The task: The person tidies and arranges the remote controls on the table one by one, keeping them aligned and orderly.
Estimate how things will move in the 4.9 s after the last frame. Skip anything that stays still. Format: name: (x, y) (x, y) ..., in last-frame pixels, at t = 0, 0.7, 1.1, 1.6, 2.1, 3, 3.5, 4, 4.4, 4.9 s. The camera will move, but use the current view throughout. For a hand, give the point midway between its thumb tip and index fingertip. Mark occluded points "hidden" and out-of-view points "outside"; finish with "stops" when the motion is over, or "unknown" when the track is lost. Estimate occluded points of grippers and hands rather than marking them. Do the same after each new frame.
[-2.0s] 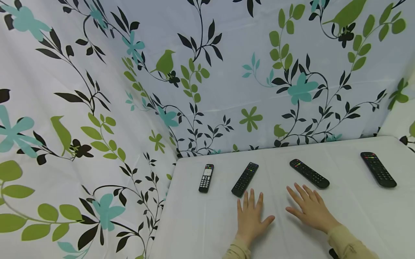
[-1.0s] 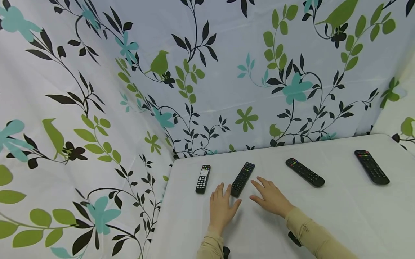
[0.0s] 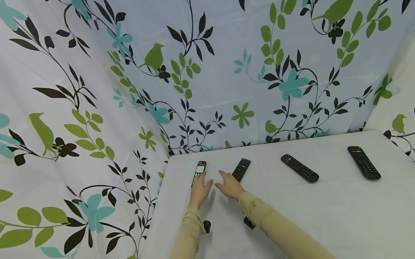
small black remote with white buttons: (200, 173) (200, 174) (199, 175) (201, 176) (203, 179) (210, 185) stops
left hand: (205, 175) (194, 170) (190, 177) (192, 180) (196, 183) (203, 190) (204, 192) (201, 189) (210, 174) (223, 175)
right hand: (214, 177) (212, 176) (211, 178) (211, 180) (208, 186) (209, 192) (212, 194) (213, 191) (222, 178) (239, 178)

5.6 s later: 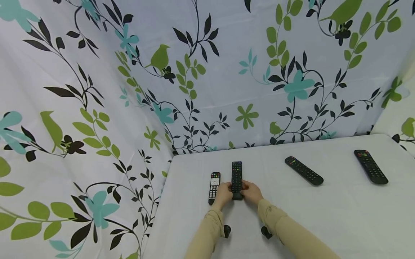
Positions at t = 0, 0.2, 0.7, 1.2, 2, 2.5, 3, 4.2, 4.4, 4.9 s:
rounded black remote: (304, 170) (304, 170) (304, 170) (304, 170) (304, 170) (303, 170) (302, 170) (285, 177) (280, 178) (269, 181)
left hand: (228, 188) (227, 190) (225, 195) (226, 195) (247, 181) (273, 177) (285, 175) (277, 180) (272, 181) (261, 184)
right hand: (239, 186) (238, 187) (236, 192) (237, 193) (258, 176) (282, 159) (302, 162) (288, 175) (283, 177) (272, 180)

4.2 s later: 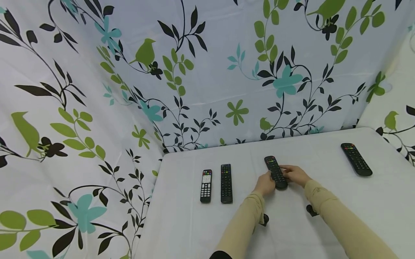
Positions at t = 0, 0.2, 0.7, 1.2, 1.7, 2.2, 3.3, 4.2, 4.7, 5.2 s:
rounded black remote: (276, 173) (270, 173) (260, 177) (252, 180) (249, 182) stops
wide black remote with colored buttons: (357, 159) (357, 159) (357, 159) (357, 159) (357, 159) (357, 159) (357, 159) (355, 161) (345, 162) (326, 168)
left hand: (268, 176) (263, 177) (252, 180) (244, 184) (242, 186) (241, 185) (266, 175) (273, 191) stops
right hand: (278, 171) (273, 172) (262, 176) (254, 179) (252, 181) (252, 182) (302, 160) (367, 164) (352, 166) (329, 170)

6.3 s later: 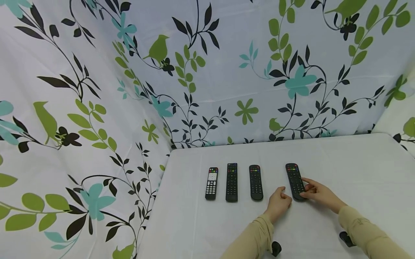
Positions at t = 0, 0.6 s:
wide black remote with colored buttons: (296, 182) (286, 181)
right hand: (297, 186) (287, 185)

